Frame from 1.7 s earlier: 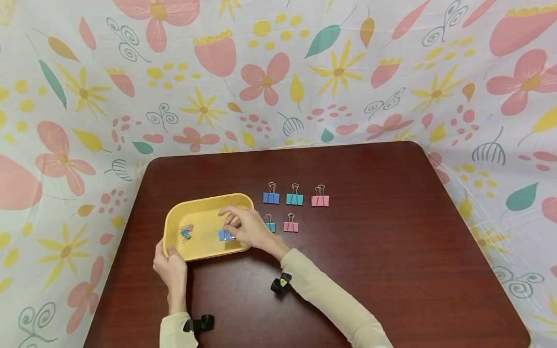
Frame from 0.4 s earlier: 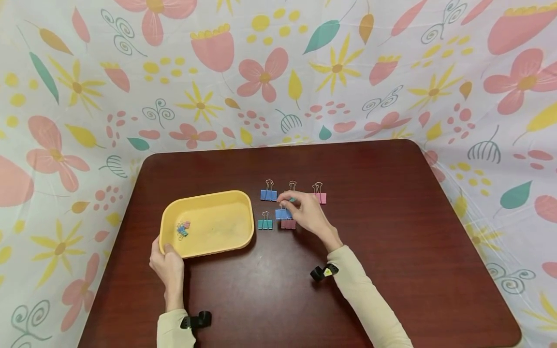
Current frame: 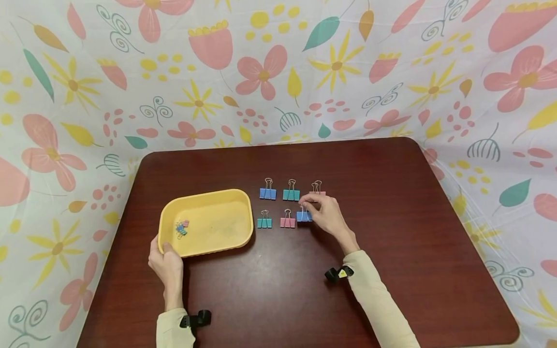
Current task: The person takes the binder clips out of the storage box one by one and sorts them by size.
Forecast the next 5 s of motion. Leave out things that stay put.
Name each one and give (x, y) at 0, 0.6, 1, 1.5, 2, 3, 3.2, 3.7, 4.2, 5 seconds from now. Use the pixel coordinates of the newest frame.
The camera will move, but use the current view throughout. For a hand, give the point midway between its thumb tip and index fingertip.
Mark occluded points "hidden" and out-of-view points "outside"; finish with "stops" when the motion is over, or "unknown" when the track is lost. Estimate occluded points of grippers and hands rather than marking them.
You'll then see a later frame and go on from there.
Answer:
right hand: (310, 204) (320, 210) (320, 207) (302, 193) (271, 185) (204, 197) (193, 206) (182, 228) (185, 235) (197, 221)

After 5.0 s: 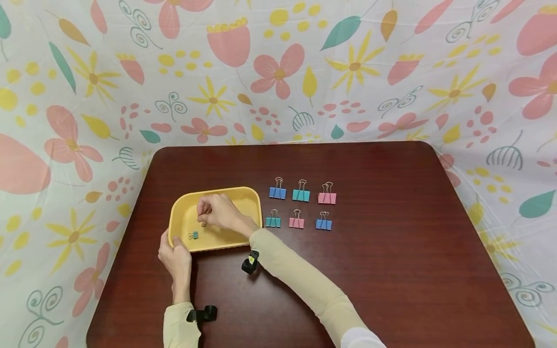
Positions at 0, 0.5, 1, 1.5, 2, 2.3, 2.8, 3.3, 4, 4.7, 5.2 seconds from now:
small blue binder clip: hidden (215, 216) (237, 218) (265, 223) (273, 240) (270, 245) stops
right hand: (208, 218) (220, 212) (243, 213) (272, 217) (280, 234) (277, 240) (275, 230) (253, 204) (222, 204) (207, 226) (209, 239)

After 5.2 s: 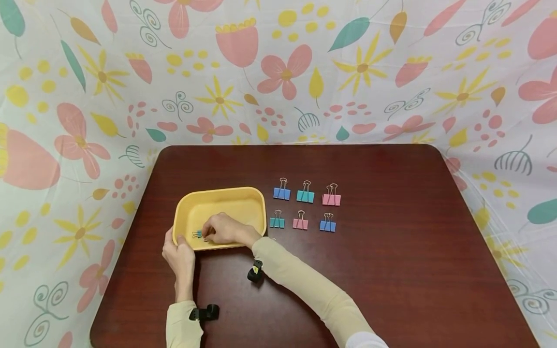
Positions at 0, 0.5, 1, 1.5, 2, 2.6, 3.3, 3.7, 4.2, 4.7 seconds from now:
small pink binder clip: (208, 232) (208, 241) (212, 234) (223, 229) (242, 224) (260, 222) (290, 232) (294, 242) stops
right hand: (213, 238) (216, 237) (220, 230) (229, 229) (246, 220) (265, 217) (296, 227) (301, 237) (301, 240) (292, 221)

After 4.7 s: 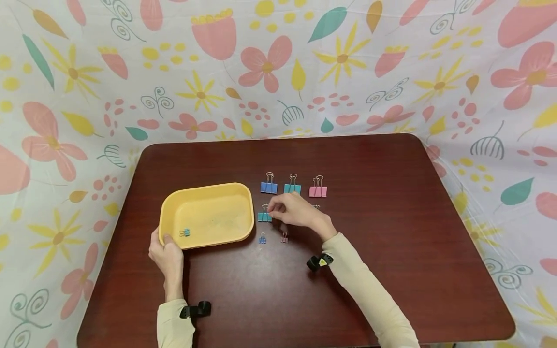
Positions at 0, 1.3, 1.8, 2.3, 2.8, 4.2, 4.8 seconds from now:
right hand: (279, 215) (217, 218) (202, 229) (195, 242) (185, 239) (190, 245) (192, 245)

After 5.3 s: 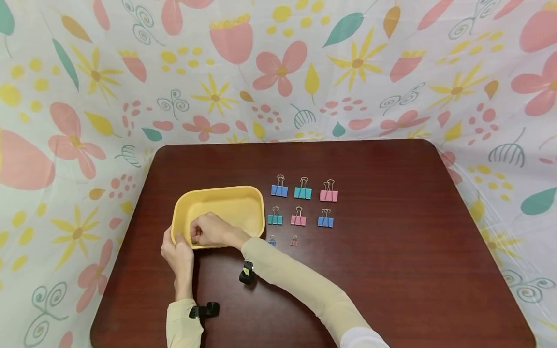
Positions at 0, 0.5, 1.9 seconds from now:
small teal binder clip: hidden (200, 234) (272, 225)
right hand: (205, 240) (210, 235) (282, 220)

